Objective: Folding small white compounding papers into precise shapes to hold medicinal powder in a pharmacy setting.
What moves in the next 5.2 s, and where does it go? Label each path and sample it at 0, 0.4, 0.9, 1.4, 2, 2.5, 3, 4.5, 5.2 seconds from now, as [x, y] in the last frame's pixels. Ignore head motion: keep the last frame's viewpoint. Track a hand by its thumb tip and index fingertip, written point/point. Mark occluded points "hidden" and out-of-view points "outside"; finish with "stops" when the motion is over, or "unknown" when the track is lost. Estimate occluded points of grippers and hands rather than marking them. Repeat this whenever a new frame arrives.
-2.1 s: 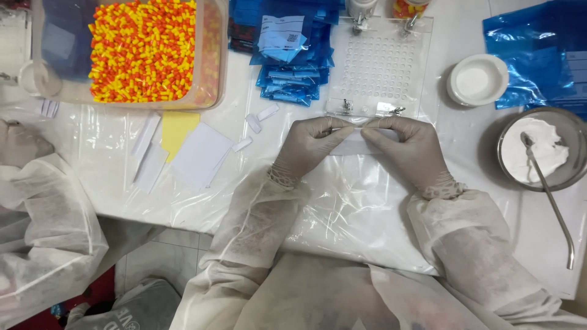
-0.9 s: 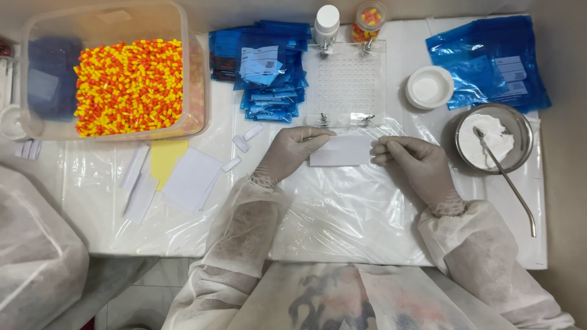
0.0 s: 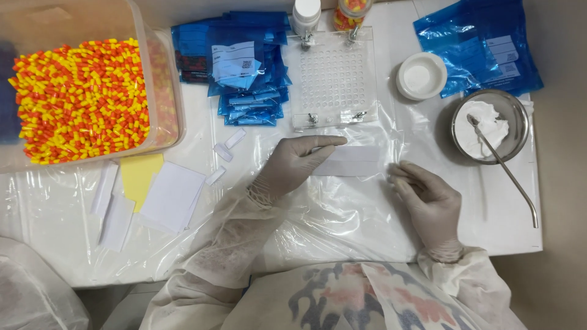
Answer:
left hand: [333, 147]/[344, 138] [341, 155]/[354, 147] [329, 152]/[337, 141] [338, 152]/[340, 148] [325, 147]/[328, 139] [327, 145]/[330, 144] [316, 144]/[321, 141] [335, 147]/[336, 143] [331, 146]/[333, 143]
right hand: [392, 184]/[401, 163] [351, 161]/[354, 148] [348, 158]/[353, 153] [354, 158]/[358, 155] [353, 153]/[356, 150] [366, 141]/[362, 135] [361, 148]/[360, 145] [347, 150]/[349, 137] [354, 143]/[354, 141]

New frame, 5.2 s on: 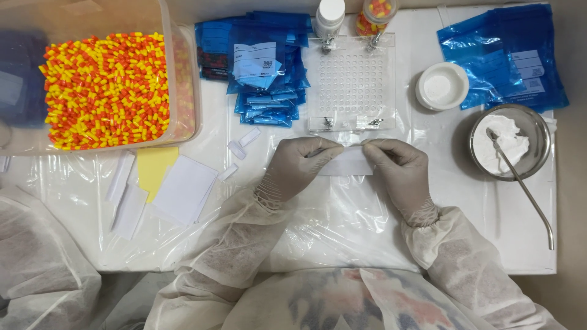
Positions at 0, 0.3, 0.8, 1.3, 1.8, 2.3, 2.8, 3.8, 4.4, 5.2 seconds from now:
left hand: [341, 149]/[344, 146] [353, 159]/[356, 157] [352, 160]/[355, 153] [348, 155]/[352, 152] [343, 152]/[346, 149] [337, 147]/[341, 146] [335, 143]/[338, 142] [326, 139]/[331, 144] [332, 144]/[333, 141] [349, 152]/[349, 148]
right hand: [365, 147]/[365, 145] [355, 154]/[357, 152] [357, 153]/[359, 151] [359, 153]/[359, 150] [364, 147]/[364, 147] [366, 143]/[366, 144] [379, 137]/[376, 140] [377, 143]/[375, 145] [366, 151]/[369, 131] [368, 147]/[370, 146]

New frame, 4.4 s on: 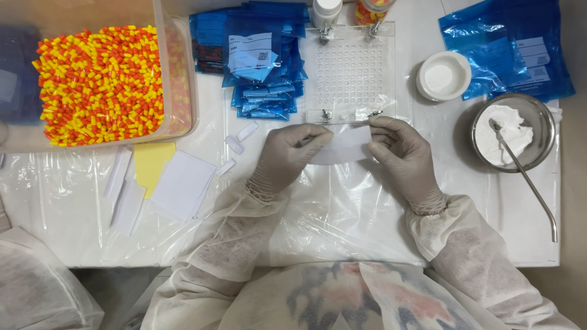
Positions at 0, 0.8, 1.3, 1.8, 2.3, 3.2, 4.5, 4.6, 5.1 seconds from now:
white folded compounding paper: [340, 147] [355, 153] [356, 153] [353, 151] [356, 152] [356, 154] [353, 167] [350, 159] [353, 159]
left hand: [331, 136]/[332, 133] [348, 144]/[348, 139] [340, 138]/[342, 136] [342, 139]/[341, 136] [335, 138]/[338, 134] [333, 139]/[338, 137] [346, 148]/[344, 150] [332, 136]/[333, 141] [345, 143]/[351, 136]
right hand: [366, 143]/[369, 122] [368, 138]/[370, 137] [365, 140]/[369, 138] [371, 134]/[377, 136] [372, 135]/[375, 137] [369, 137]/[371, 139] [362, 150]/[363, 150] [364, 144]/[364, 148] [372, 143]/[371, 141]

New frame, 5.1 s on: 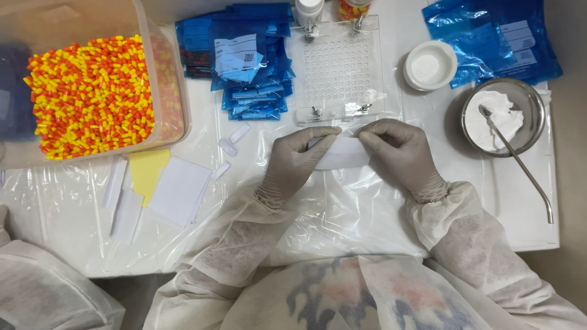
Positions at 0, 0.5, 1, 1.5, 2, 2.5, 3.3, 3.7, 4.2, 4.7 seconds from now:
white folded compounding paper: [343, 153] [345, 150] [348, 151] [345, 142] [345, 142] [346, 143] [354, 155] stops
long metal spoon: [519, 159] [519, 159] [519, 159] [520, 159] [527, 155] [529, 153] [452, 178] [416, 180] [526, 153] [524, 153]
left hand: [333, 138]/[339, 131] [345, 159]/[344, 127] [332, 139]/[335, 130] [323, 134]/[330, 126] [324, 136]/[331, 128] [324, 137]/[332, 129] [337, 147]/[345, 138] stops
right hand: [361, 136]/[360, 135] [356, 143]/[354, 128] [387, 148]/[396, 118] [514, 174]/[511, 165] [547, 169]/[536, 162] [546, 170]/[538, 159] [477, 194]/[470, 185] [437, 197]/[429, 186] [552, 181]/[540, 168] [549, 172]/[534, 159]

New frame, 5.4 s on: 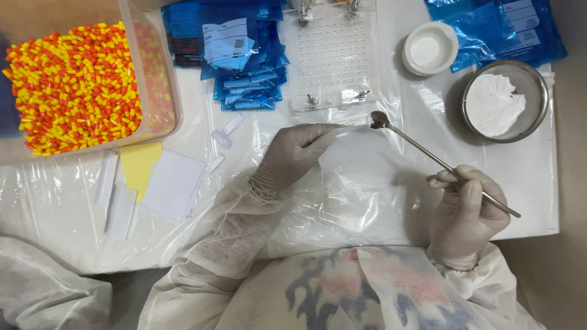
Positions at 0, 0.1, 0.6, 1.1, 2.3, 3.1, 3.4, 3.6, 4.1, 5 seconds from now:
long metal spoon: [446, 166] [433, 167] [531, 136] [534, 134] [446, 166] [525, 143] stops
left hand: [332, 135]/[346, 130] [333, 135]/[349, 131] [333, 134]/[344, 127] [331, 133]/[345, 126] [335, 134]/[347, 130] [332, 131]/[348, 124] [336, 136]/[349, 128] [338, 141]/[351, 131] [337, 137]/[344, 126] [333, 139]/[338, 114]
right hand: [472, 182]/[464, 173] [459, 183]/[451, 175] [568, 160]/[550, 144] [563, 155]/[550, 140] [474, 184]/[466, 173] [517, 168]/[521, 149] [416, 166]/[414, 140] [384, 150]/[384, 115] [354, 170]/[351, 135] [342, 159]/[335, 145]

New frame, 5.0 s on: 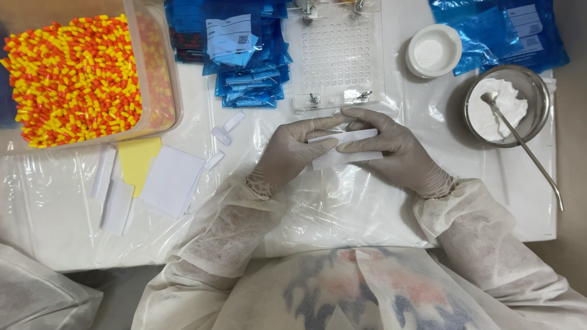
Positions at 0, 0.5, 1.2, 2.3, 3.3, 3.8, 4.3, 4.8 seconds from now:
white folded compounding paper: [344, 148] [342, 139] [339, 138] [350, 133] [351, 135] [350, 140] [348, 134] [346, 133]
left hand: [335, 138]/[341, 113] [338, 142]/[341, 112] [351, 156]/[350, 123] [342, 135]/[350, 124] [342, 135]/[345, 127] [345, 137]/[349, 130] [343, 135]/[344, 128] [334, 130]/[339, 124]
right hand: [344, 159]/[338, 144] [345, 156]/[338, 142] [353, 133]/[355, 134] [358, 128]/[365, 110] [353, 128]/[359, 117] [358, 133]/[356, 137] [352, 135]/[351, 129] [353, 130]/[355, 126]

